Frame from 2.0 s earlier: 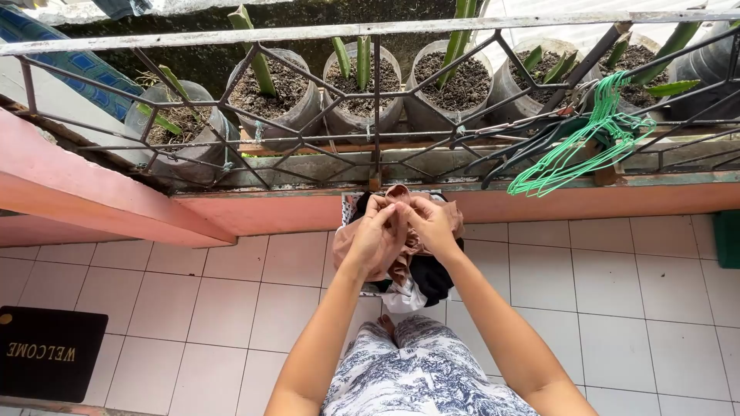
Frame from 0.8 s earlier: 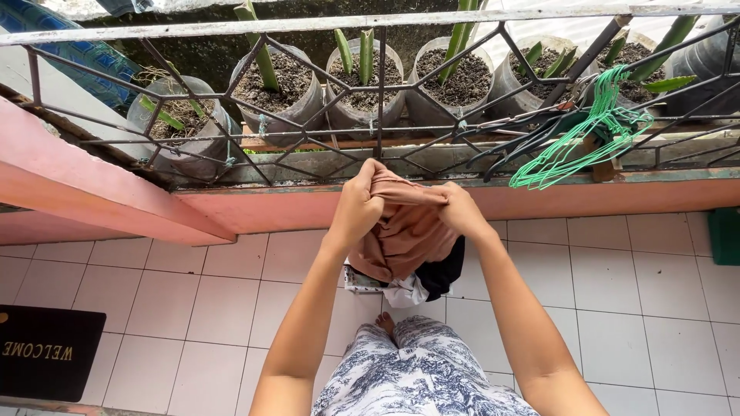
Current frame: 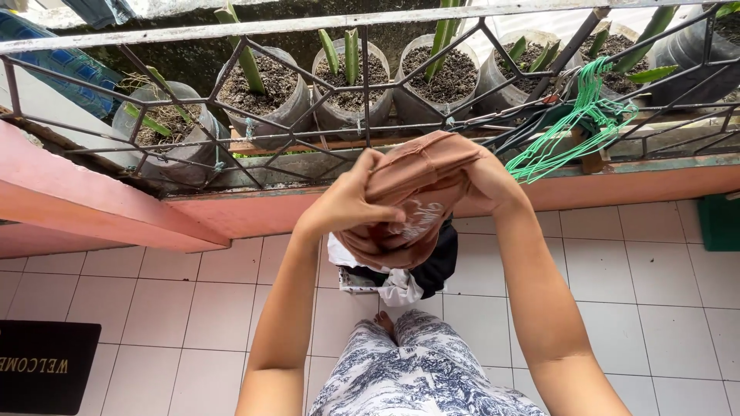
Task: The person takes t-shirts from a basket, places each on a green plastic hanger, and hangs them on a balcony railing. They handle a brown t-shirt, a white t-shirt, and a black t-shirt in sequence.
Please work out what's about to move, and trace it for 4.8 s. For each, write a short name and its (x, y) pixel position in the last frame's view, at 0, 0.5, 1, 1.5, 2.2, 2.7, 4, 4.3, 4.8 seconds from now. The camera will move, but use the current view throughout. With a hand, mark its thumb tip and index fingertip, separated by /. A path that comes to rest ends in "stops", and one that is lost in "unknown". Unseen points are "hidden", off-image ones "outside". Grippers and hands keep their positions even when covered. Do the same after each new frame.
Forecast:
brown t-shirt: (407, 202) (406, 204) (407, 201) (389, 219) (393, 212) (404, 218) (394, 199) (390, 199) (387, 199)
left hand: (399, 217)/(391, 171) (378, 189)/(361, 166) (371, 187)/(381, 163) (373, 166)/(389, 175) (344, 172)/(340, 166) (350, 181)/(340, 173) (401, 199)/(408, 215) (413, 207)/(423, 225) (332, 164)/(336, 169)
right hand: (425, 165)/(410, 149) (455, 188)/(428, 157) (435, 181)/(423, 169) (420, 171)/(422, 170) (466, 147)/(457, 154) (458, 151)/(458, 147) (425, 137)/(411, 130) (429, 147)/(415, 134) (496, 129)/(485, 127)

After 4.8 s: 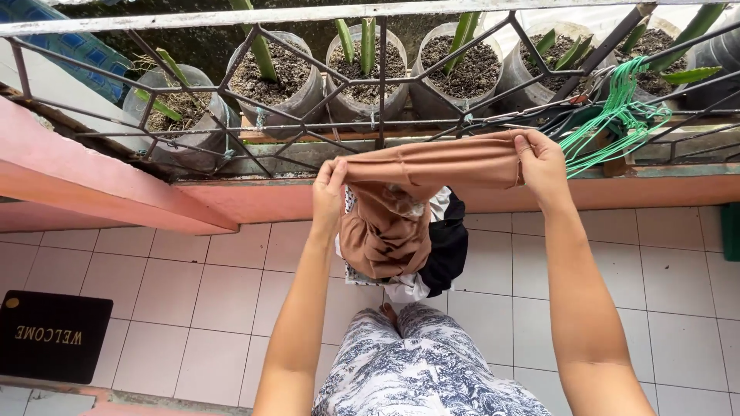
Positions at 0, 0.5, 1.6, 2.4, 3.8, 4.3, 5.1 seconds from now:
brown t-shirt: (399, 202) (406, 205) (401, 219) (408, 228) (397, 198) (395, 150) (379, 181)
left hand: (344, 163)/(347, 169) (410, 188)/(405, 160) (425, 216)/(403, 167) (440, 186)/(432, 194) (404, 119)/(412, 114) (402, 77)/(407, 53) (370, 111)/(359, 80)
right hand: (518, 135)/(506, 132) (452, 127)/(439, 133) (450, 172)/(441, 172) (421, 195)/(417, 193) (409, 217)/(423, 212) (390, 184)/(393, 174) (400, 194)/(404, 184)

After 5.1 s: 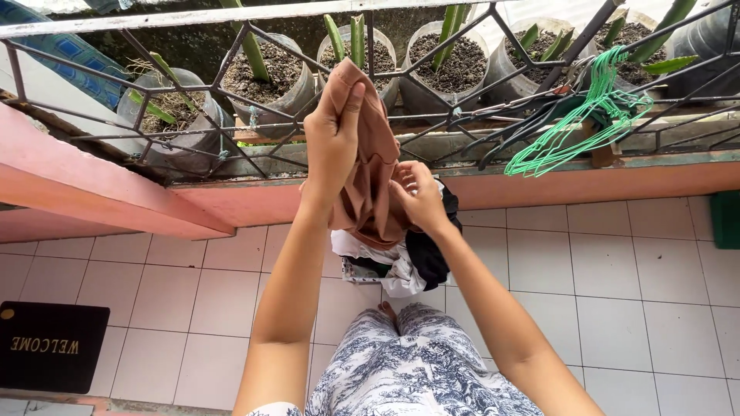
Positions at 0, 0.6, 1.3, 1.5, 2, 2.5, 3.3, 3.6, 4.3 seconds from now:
brown t-shirt: (370, 168) (343, 174) (393, 222) (398, 212) (395, 200) (398, 210) (394, 211) (374, 215) (358, 233)
left hand: (357, 95)/(346, 66) (250, 83)/(238, 59) (414, 194)/(418, 185) (406, 184)/(413, 175) (398, 171)/(400, 163) (407, 180)/(408, 173) (383, 181)/(385, 175) (386, 181)/(383, 163) (360, 169)/(377, 131)
right hand: (391, 182)/(395, 173) (428, 198)/(433, 192) (435, 189)/(422, 162) (457, 189)/(462, 176) (484, 181)/(480, 179) (455, 199)/(462, 190) (468, 205)/(477, 210) (452, 223)/(455, 225) (383, 184)/(378, 181)

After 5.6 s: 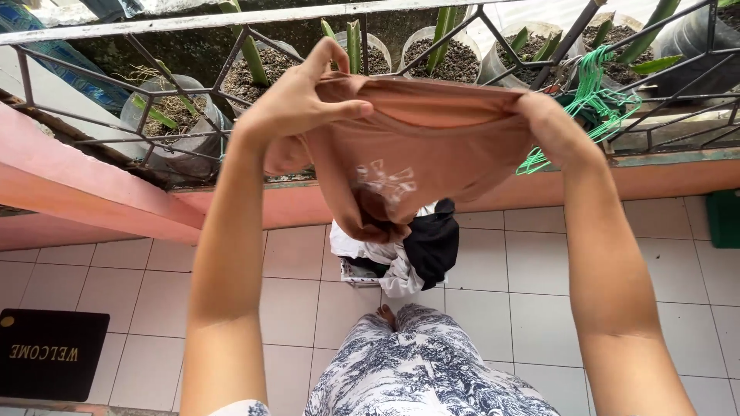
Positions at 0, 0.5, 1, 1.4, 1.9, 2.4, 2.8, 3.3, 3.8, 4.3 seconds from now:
brown t-shirt: (399, 150) (412, 91) (411, 115) (404, 192) (398, 228) (403, 220) stops
green plastic hanger: hidden hidden hidden hidden hidden hidden hidden (584, 110) (602, 100) (534, 127)
left hand: (368, 112)/(344, 77) (264, 49)/(296, 40) (237, 58)/(269, 51) (316, 143)/(317, 147) (344, 195)/(341, 197) (396, 145)/(402, 141) (546, 125)/(551, 119) (565, 122)/(571, 111) (581, 99)/(580, 98) (491, 122)/(504, 117)

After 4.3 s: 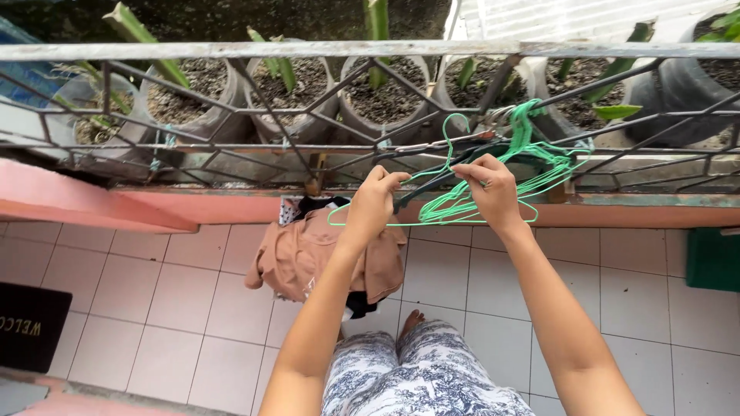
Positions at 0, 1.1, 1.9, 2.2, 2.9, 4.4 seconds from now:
brown t-shirt: (324, 257) (304, 255) (263, 241) (264, 247) (265, 257) (259, 277)
green plastic hanger: (439, 194) (303, 214) (248, 214) (280, 233) (306, 231) (300, 252)
left hand: (391, 185)/(407, 180) (305, 230)/(295, 222) (261, 225)/(265, 223) (261, 242)/(261, 239) (241, 234)/(231, 234) (251, 243)/(252, 251)
right hand: (462, 171)/(454, 170) (319, 201)/(320, 204) (271, 189)/(268, 192) (301, 208)/(299, 211) (338, 231)/(334, 231) (320, 248)/(317, 251)

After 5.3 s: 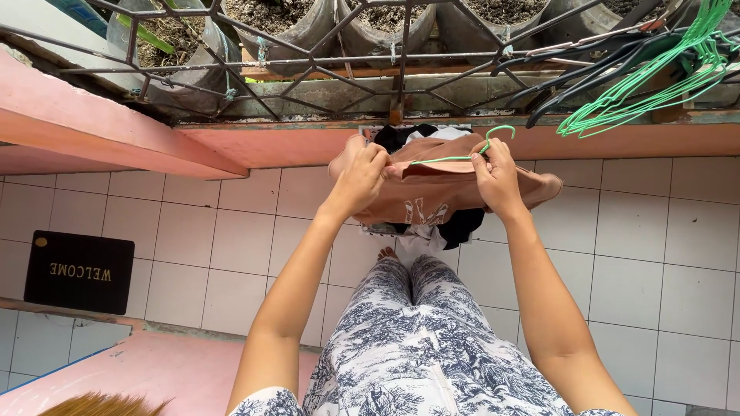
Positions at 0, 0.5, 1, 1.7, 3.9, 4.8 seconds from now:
brown t-shirt: (434, 185) (429, 186) (420, 189) (411, 179) (514, 86) (511, 235)
green plastic hanger: (451, 159) (456, 144) (424, 142) (416, 119) hidden outside
left hand: (394, 169)/(387, 167) (363, 155)/(348, 139) (388, 149)/(394, 152) (379, 124)/(383, 132) (176, 26)/outside outside/(598, 7)
right hand: (474, 155)/(471, 159) (482, 139)/(477, 143) (485, 152)/(486, 147) (520, 149)/(518, 137) outside outside

